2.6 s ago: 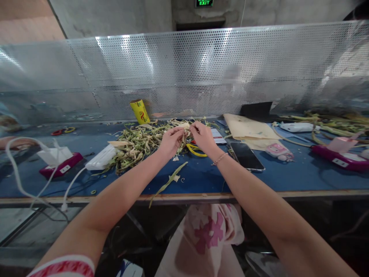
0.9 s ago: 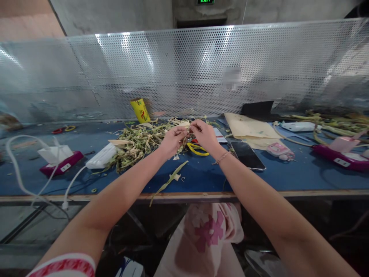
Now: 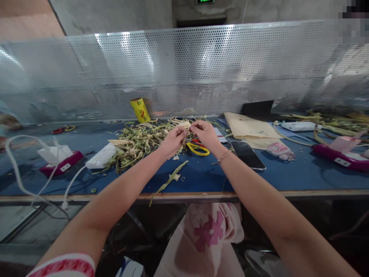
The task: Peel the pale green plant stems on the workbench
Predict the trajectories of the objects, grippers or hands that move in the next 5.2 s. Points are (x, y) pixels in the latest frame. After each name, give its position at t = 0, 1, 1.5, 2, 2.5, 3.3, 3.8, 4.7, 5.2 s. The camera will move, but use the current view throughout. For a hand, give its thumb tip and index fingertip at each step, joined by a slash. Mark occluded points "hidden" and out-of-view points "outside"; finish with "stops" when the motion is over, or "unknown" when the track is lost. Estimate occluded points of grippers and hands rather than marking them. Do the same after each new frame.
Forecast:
short pale green stem piece: (189, 129) (188, 129) (189, 129) (189, 130) (188, 131) (188, 136) (184, 136) (184, 138) (182, 139)
left hand: (189, 131)/(186, 133) (190, 131)/(185, 133) (190, 132)/(186, 134) (191, 134)/(188, 134) (186, 133)/(186, 133) (188, 139)/(184, 139) (185, 144)/(183, 145) (187, 137)/(182, 139) (184, 137)/(182, 139)

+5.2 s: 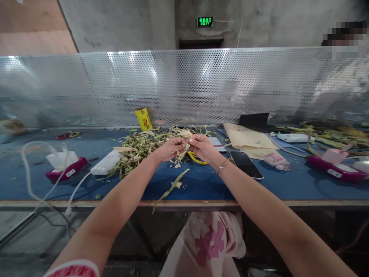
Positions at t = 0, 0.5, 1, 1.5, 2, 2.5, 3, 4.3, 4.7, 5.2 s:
short pale green stem piece: (186, 148) (190, 139) stops
left hand: (188, 146)/(185, 148) (192, 144)/(188, 142) stops

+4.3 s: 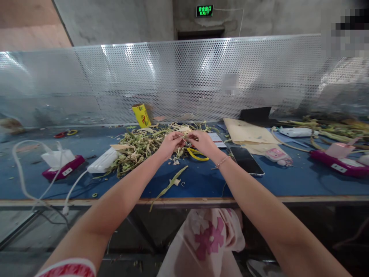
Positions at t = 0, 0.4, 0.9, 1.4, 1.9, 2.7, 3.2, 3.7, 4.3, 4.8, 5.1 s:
right hand: (189, 140)/(185, 139) (191, 140)/(186, 137) (191, 137)/(189, 138) (193, 135)/(193, 135) (192, 135)/(193, 135) (190, 141)/(190, 137) (189, 139)/(190, 141) (191, 137)/(189, 138) (190, 136)/(188, 138) (192, 133)/(189, 132) (191, 135)/(189, 134)

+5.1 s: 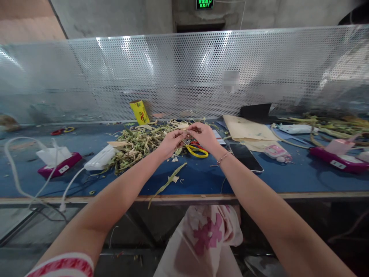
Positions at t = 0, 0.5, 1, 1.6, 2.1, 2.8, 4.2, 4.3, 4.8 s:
right hand: (189, 132)/(187, 131) (188, 133)/(186, 133) (186, 134)/(186, 136) (183, 135)/(184, 138) (182, 138)/(187, 136) (182, 137)/(188, 141) (186, 136)/(190, 138) (186, 137)/(191, 138) (188, 137)/(188, 137)

